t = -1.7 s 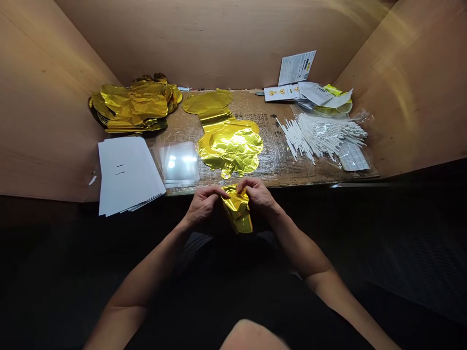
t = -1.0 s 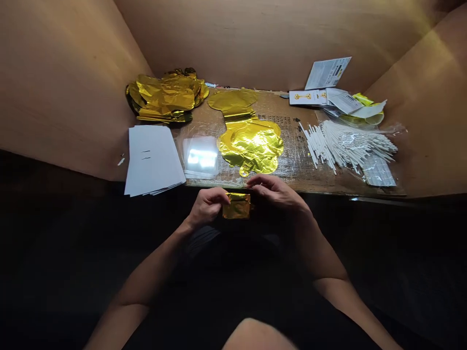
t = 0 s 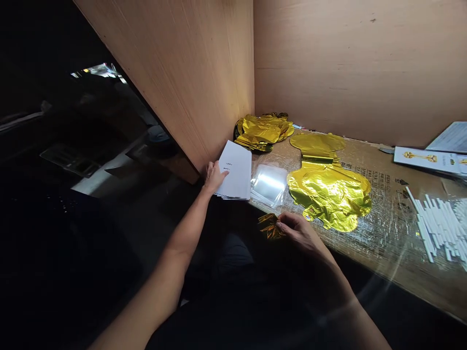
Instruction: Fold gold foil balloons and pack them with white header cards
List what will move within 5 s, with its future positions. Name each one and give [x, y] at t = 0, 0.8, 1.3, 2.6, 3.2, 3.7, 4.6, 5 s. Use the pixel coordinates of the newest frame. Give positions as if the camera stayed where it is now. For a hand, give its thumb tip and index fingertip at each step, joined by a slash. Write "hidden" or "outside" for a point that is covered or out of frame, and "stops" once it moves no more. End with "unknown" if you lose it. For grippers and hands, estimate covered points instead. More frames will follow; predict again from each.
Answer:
gold foil balloon: [271, 227] [299, 226] hidden hidden hidden hidden hidden hidden
white header card: [234, 170] [289, 204] [333, 262] [316, 229] [310, 233] [317, 234] [299, 243] [288, 241]
clear plastic bag: [269, 185] [269, 185] [269, 185] [269, 185] [269, 185] [278, 184] [276, 177] [282, 187]
left hand: [228, 172]/[222, 165] [266, 186]/[282, 201] [327, 240]/[318, 240] [316, 213]/[307, 206] [272, 185]/[261, 169] [267, 170]/[265, 176] [268, 165]/[264, 169] [271, 163]/[268, 173]
right hand: [276, 222]/[281, 229] [307, 224]/[313, 232] [332, 246]/[336, 252] [336, 230]/[332, 240] [321, 236]/[311, 226] [329, 236]/[319, 226] [311, 239]/[298, 233] [302, 235]/[287, 230]

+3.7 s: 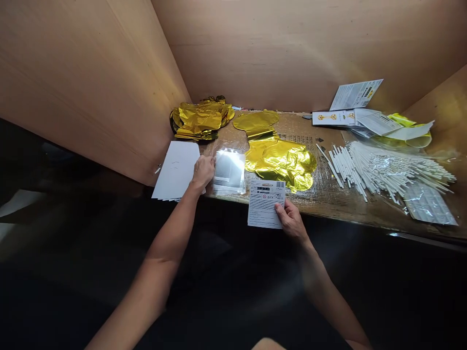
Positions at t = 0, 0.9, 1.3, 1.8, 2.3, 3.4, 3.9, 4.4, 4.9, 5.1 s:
white header card: [266, 204] [252, 218] [238, 223] [251, 208] [259, 206] [290, 193] [292, 181] [291, 184] [284, 194] [284, 196]
clear plastic bag: [228, 170] [224, 164] [225, 173] [246, 201] [260, 206] [291, 194] [293, 181] [291, 185] [285, 194] [284, 196]
left hand: [215, 160]/[215, 166] [213, 154]/[212, 159] [208, 152]/[212, 163] [243, 185]/[243, 177] [256, 184]/[255, 180] [289, 213]/[294, 204] [289, 192]/[293, 195] [287, 195]/[290, 198] [282, 206]/[282, 207] [275, 198]/[279, 199]
right hand: [275, 203]/[268, 197] [261, 211]/[252, 209] [250, 212]/[240, 212] [263, 201]/[261, 208] [271, 204]/[268, 207] [297, 213]/[293, 220] [290, 206]/[281, 204] [321, 206]/[314, 204] [295, 207]/[300, 208] [298, 197]/[299, 198]

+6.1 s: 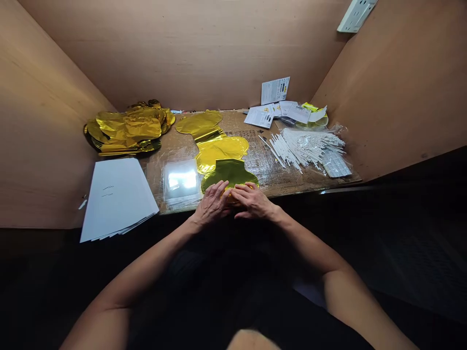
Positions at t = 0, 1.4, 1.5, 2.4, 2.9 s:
gold foil balloon: [229, 178] [243, 182] [239, 181] [228, 219] [219, 222]
left hand: [229, 206]/[232, 191] [232, 192]/[231, 194] [233, 181]/[229, 185] [221, 212]/[220, 208] [215, 218]/[216, 220]
right hand: [235, 212]/[228, 194] [245, 192]/[244, 188] [245, 185]/[246, 187] [232, 203]/[230, 207] [227, 215]/[224, 217]

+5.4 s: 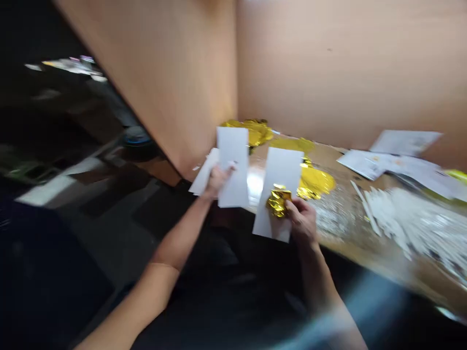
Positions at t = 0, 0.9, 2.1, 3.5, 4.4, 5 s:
white header card: [277, 193] [294, 244] [284, 203] [292, 219] [280, 227] [279, 224]
white plastic straw: hidden [366, 195] [355, 179] hidden hidden hidden
clear plastic bag: [263, 185] [263, 185] [263, 185] [247, 158] [270, 204] [280, 214]
right hand: [285, 203]/[284, 208] [288, 227]/[293, 234] [343, 183]/[343, 186] [306, 219]/[295, 221] [294, 220]/[292, 233] [295, 220]/[291, 218]

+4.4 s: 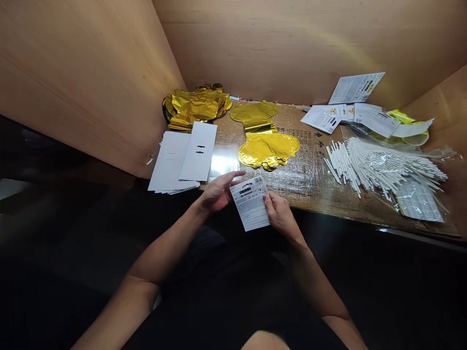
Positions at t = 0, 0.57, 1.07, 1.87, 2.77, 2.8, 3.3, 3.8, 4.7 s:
white header card: [251, 203] [250, 200] [267, 204] [276, 194] [286, 176] [286, 176] [278, 185] [364, 103] [416, 105]
clear plastic bag: [235, 185] [248, 192] [264, 206] [279, 194] [287, 177] [286, 178] [279, 185] [365, 103] [416, 105]
left hand: [239, 175]/[245, 173] [246, 186]/[245, 182] [265, 197]/[266, 189] [277, 215]/[283, 203] [281, 184]/[284, 187] [280, 185]/[284, 187] [277, 200]/[275, 199] [259, 166]/[262, 164] [267, 160]/[268, 162]
right hand: [263, 194]/[264, 205] [263, 194]/[261, 191] unknown

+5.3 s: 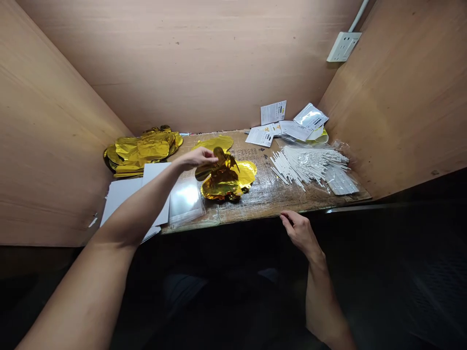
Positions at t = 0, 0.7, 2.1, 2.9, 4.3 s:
gold foil balloon: [219, 165] [212, 139] [217, 150] stops
gold foil balloon: hidden [228, 179] [255, 198] [255, 202] [239, 237]
left hand: [218, 160]/[212, 165] [216, 160]/[215, 161] [245, 224]/[251, 220] [250, 219]/[257, 207] [235, 232]/[231, 220]
right hand: [283, 216]/[279, 215] [294, 220]/[290, 218] [255, 227]/[248, 215] [271, 209]/[271, 211] [240, 226]/[236, 218]

